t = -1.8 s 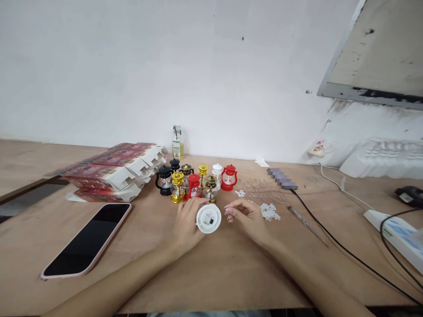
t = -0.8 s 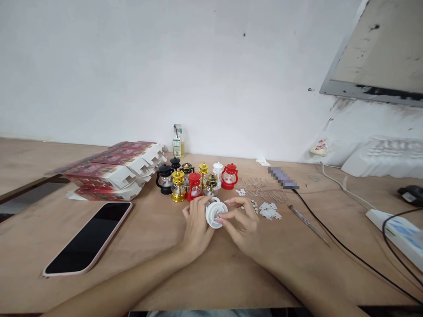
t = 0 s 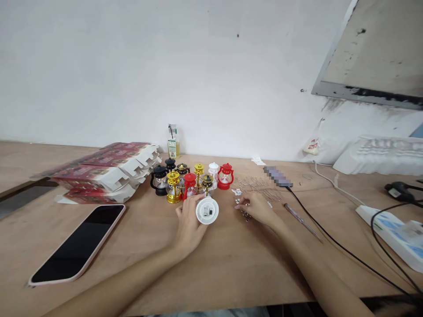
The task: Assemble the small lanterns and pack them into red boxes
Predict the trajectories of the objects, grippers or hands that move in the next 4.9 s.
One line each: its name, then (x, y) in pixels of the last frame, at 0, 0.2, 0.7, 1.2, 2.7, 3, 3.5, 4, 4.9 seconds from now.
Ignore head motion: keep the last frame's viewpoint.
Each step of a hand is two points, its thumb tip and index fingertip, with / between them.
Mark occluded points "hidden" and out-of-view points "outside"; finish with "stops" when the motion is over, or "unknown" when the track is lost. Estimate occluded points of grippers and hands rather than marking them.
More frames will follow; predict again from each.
silver button battery: (237, 208) (237, 208) (228, 200) (212, 217) hidden hidden hidden hidden hidden
silver button battery: hidden hidden hidden hidden (235, 193) (226, 202) (210, 215) stops
right hand: (238, 206)/(239, 208) (238, 207)/(239, 208) (231, 200)/(233, 203) (220, 219)/(213, 219) (236, 195)/(238, 194) (228, 204)/(232, 197) (217, 218)/(208, 215) (216, 216)/(213, 215) (214, 216)/(209, 216)

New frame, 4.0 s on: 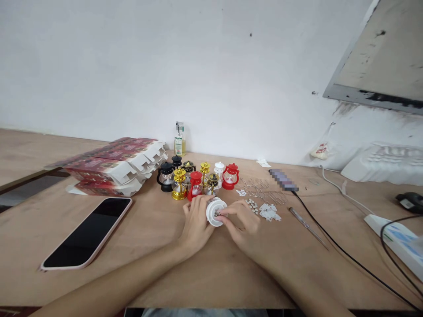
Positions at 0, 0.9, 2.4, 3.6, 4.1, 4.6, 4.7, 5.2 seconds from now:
white mini lantern: (216, 211) (215, 211) (221, 226) (210, 206) stops
left hand: (216, 214)/(214, 201) (216, 213)/(214, 201) (223, 224)/(222, 209) (207, 209)/(208, 199) (209, 211)/(210, 202) stops
right hand: (222, 215)/(219, 214) (220, 215)/(215, 215) (215, 231)/(223, 216) (243, 209)/(240, 194) (262, 209)/(258, 210) (256, 195)/(255, 199) stops

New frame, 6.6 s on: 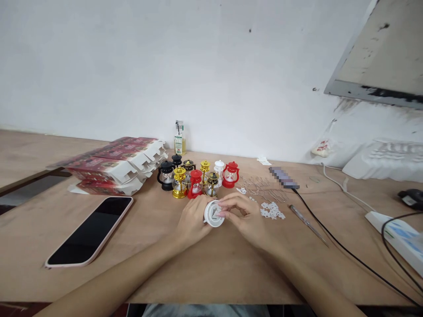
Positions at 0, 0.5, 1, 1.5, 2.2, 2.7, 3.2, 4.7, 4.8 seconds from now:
left hand: (217, 214)/(217, 207) (215, 215)/(217, 207) (216, 216)/(218, 209) (217, 214)/(221, 208) (203, 200)/(210, 189) (216, 208)/(217, 191) (213, 205)/(219, 196) (216, 215)/(216, 200) (215, 214)/(214, 202)
right hand: (220, 212)/(217, 210) (219, 211)/(219, 214) (217, 211)/(219, 214) (215, 221)/(217, 208) (222, 226)/(213, 232) (224, 230)/(215, 236) (223, 230)/(220, 217) (251, 193)/(244, 188) (250, 191)/(244, 188)

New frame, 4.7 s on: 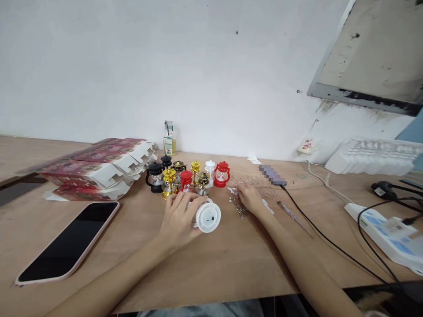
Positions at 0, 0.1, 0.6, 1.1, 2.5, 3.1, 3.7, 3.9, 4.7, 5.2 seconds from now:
white mini lantern: (207, 217) (204, 214) (201, 211) (204, 211) (203, 214) (202, 210) stops
left hand: (207, 216)/(207, 201) (206, 215)/(205, 202) (203, 220)/(204, 197) (200, 221)/(208, 197) (202, 218)/(207, 201) (202, 218)/(205, 202) (203, 218)/(205, 202) (202, 218)/(205, 202) (201, 217)/(206, 199) (200, 216)/(206, 198)
right hand: (242, 192)/(235, 188) (241, 190)/(235, 187) (237, 188)/(235, 186) (231, 190)/(227, 185) (218, 222)/(209, 225) (212, 223)/(211, 219) (211, 227)/(209, 216) (212, 230)/(210, 215) (272, 186)/(273, 183) (257, 179)/(256, 177)

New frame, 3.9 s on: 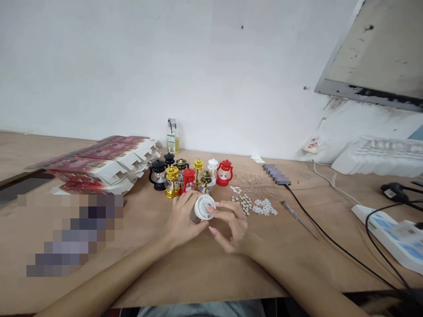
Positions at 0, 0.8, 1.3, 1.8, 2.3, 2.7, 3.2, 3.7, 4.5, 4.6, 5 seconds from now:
thin wire lantern handle: hidden hidden hidden hidden (254, 175) (262, 165) (230, 223) (226, 217) (229, 199) (228, 200) (227, 206)
left hand: (205, 217)/(207, 201) (203, 215)/(209, 198) (202, 214)/(209, 196) (202, 215)/(209, 196) (204, 210)/(202, 190) (206, 209)/(200, 195) (204, 224)/(200, 206) (199, 210)/(196, 199) (202, 215)/(202, 201) (203, 214)/(203, 203) (205, 211)/(203, 211)
right hand: (214, 228)/(212, 214) (276, 186)/(277, 182) (260, 178)/(259, 176) unknown

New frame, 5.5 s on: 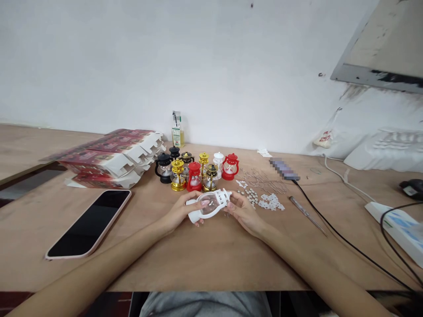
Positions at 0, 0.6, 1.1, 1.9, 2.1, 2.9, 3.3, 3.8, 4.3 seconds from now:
white mini lantern: (209, 205) (209, 206) (207, 204) (209, 206) (209, 206) (209, 203) (213, 203) (212, 202) (221, 201)
thin wire lantern handle: (231, 201) (232, 202) (232, 202) (234, 204) (234, 205) (235, 195) (237, 189) (236, 190) hidden
left hand: (210, 202)/(208, 202) (211, 206)/(207, 202) (211, 207)/(205, 198) (212, 213)/(205, 201) (212, 216)/(206, 201) (213, 211)/(206, 198) (215, 216)/(211, 197) (216, 217)/(209, 198) (212, 208)/(209, 191)
right hand: (226, 204)/(220, 195) (224, 217)/(222, 192) (225, 213)/(223, 189) (226, 213)/(223, 194) (226, 213)/(222, 193) (238, 202)/(233, 189) (247, 187)/(242, 182) (229, 203)/(231, 185) (226, 199)/(223, 191)

